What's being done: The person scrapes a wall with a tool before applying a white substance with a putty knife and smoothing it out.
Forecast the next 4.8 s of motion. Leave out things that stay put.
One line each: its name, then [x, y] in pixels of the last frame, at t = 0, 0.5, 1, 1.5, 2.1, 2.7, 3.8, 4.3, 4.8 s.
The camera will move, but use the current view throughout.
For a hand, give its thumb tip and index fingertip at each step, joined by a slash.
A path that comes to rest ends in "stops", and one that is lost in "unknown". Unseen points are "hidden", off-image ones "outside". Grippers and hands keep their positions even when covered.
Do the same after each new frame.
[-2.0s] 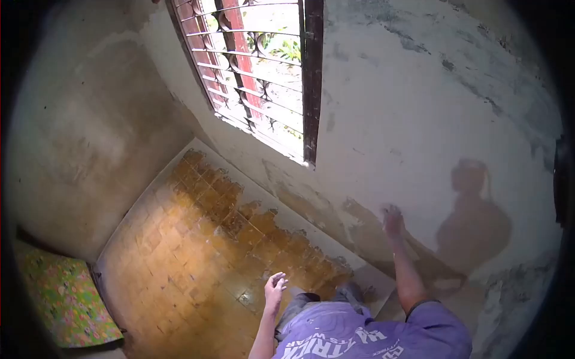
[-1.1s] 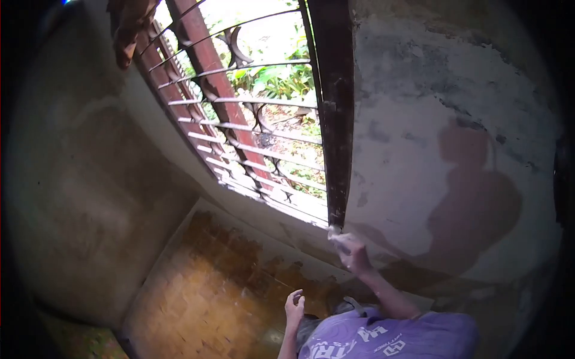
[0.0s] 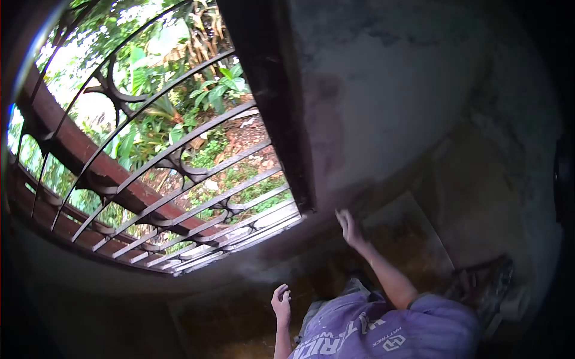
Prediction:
small folded piece of sandpaper: [341, 215] [327, 205] [328, 186] [335, 202] [333, 228] [351, 224] [373, 200] [305, 226] [373, 188]
left hand: [287, 293]/[285, 286] [295, 285]/[293, 278] [301, 284]/[297, 279] [310, 285]/[305, 281] unknown
right hand: [342, 219]/[340, 217] [330, 206]/[322, 201] [331, 192]/[323, 186] [339, 206]/[331, 201] [334, 235]/[330, 233] [351, 228]/[349, 223] [370, 200]/[370, 195] [308, 228]/[307, 228] [373, 187]/[371, 183]

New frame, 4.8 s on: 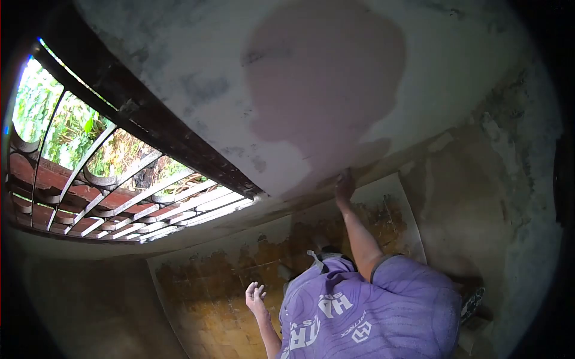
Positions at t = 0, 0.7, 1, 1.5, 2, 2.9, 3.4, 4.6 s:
small folded piece of sandpaper: [342, 179] [343, 176] [293, 211] [305, 192] [306, 190] [313, 188] [308, 188] [297, 190]
left hand: [256, 289]/[253, 283] [265, 284]/[261, 279] [269, 277]/[265, 271] [263, 282]/[260, 276] [241, 282]/[239, 275] [215, 248]/[216, 242] [210, 201]/[203, 191] [218, 185]/[209, 177]
right hand: [342, 178]/[341, 172] [343, 174]/[344, 172] [295, 210]/[293, 211] [302, 189]/[306, 185] [305, 187]/[308, 185] [319, 181]/[324, 182] [313, 184]/[317, 183] [302, 189]/[305, 188]

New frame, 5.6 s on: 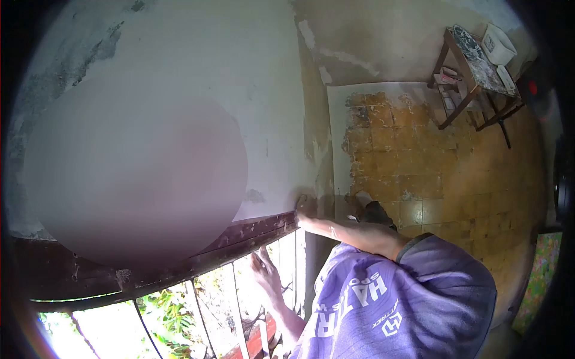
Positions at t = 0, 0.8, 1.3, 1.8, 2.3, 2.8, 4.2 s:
small folded piece of sandpaper: [301, 203] [300, 175] [294, 182] [309, 183] [301, 189] [306, 142] [297, 143]
right hand: [303, 195]/[302, 200] [300, 169]/[302, 170] [293, 183]/[292, 179] [307, 180]/[306, 186] [299, 186]/[301, 183] [305, 136]/[307, 137] [298, 143]/[295, 139]

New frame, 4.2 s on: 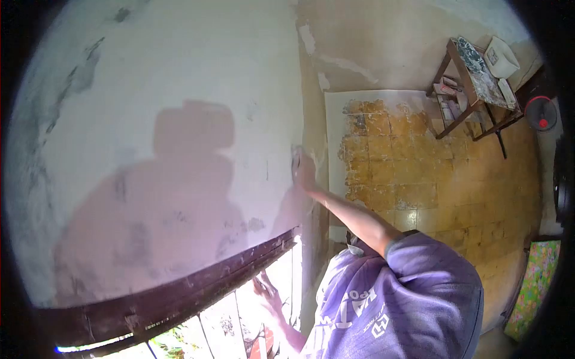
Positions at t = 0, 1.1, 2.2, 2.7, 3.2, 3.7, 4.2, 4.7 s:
small folded piece of sandpaper: [296, 160] [405, 240] [421, 112] [399, 75] outside outside outside [276, 17]
left hand: [259, 266]/[252, 265] [331, 291]/[305, 288] [278, 167]/[266, 160] [254, 63]/[246, 60] [292, 55]/[277, 67] [329, 43]/[319, 52] [346, 46]/[335, 49] [382, 55]/[376, 60]
right hand: [297, 160]/[294, 156] [401, 243]/[407, 242] [419, 109]/[419, 102] [397, 77]/[397, 75] outside outside outside [286, 17]/[276, 17]

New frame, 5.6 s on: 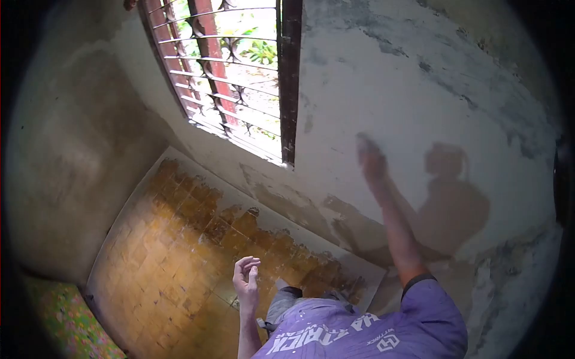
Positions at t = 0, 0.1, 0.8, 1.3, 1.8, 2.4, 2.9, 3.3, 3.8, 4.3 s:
small folded piece of sandpaper: [365, 144] [346, 169] [391, 97] [394, 106] [374, 64] [359, 60] [333, 63] [369, 73] [422, 83] [418, 107]
left hand: [254, 267]/[252, 259] [250, 267]/[249, 258] [240, 226]/[239, 217] [255, 165]/[257, 159] [271, 143]/[276, 139] [258, 135]/[263, 134] [252, 133]/[258, 132] [253, 134]/[259, 131] stops
right hand: [362, 148]/[364, 137] [346, 170]/[344, 160] [385, 105]/[393, 93] [391, 117]/[394, 103] [355, 74]/[367, 61] [354, 62]/[358, 54] [334, 63]/[335, 58] [367, 70]/[369, 71] [408, 90]/[416, 82] [413, 109]/[416, 101]

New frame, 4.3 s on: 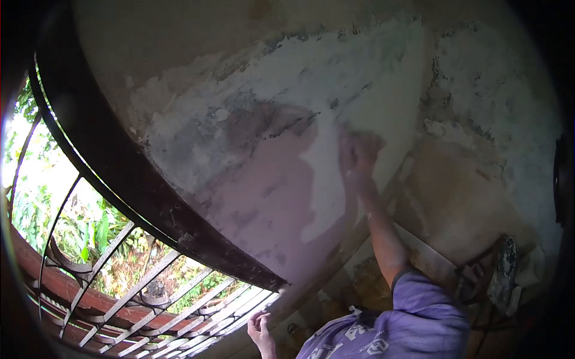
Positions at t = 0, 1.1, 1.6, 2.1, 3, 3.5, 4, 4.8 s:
small folded piece of sandpaper: [346, 139] [305, 271] [322, 210] [265, 251] [292, 251] [324, 216] [343, 145] [386, 280]
left hand: [263, 318]/[260, 313] [296, 312]/[285, 300] [284, 322]/[275, 311] [269, 329]/[261, 321] [281, 313]/[275, 307] [301, 308]/[295, 304] [319, 310]/[314, 306] [361, 326]/[358, 320]
right hand: [343, 145]/[340, 137] [305, 277]/[304, 271] [319, 220]/[324, 210] [274, 261]/[261, 257] [315, 248]/[298, 247] [338, 221]/[326, 216] [360, 153]/[349, 139] [391, 280]/[388, 278]

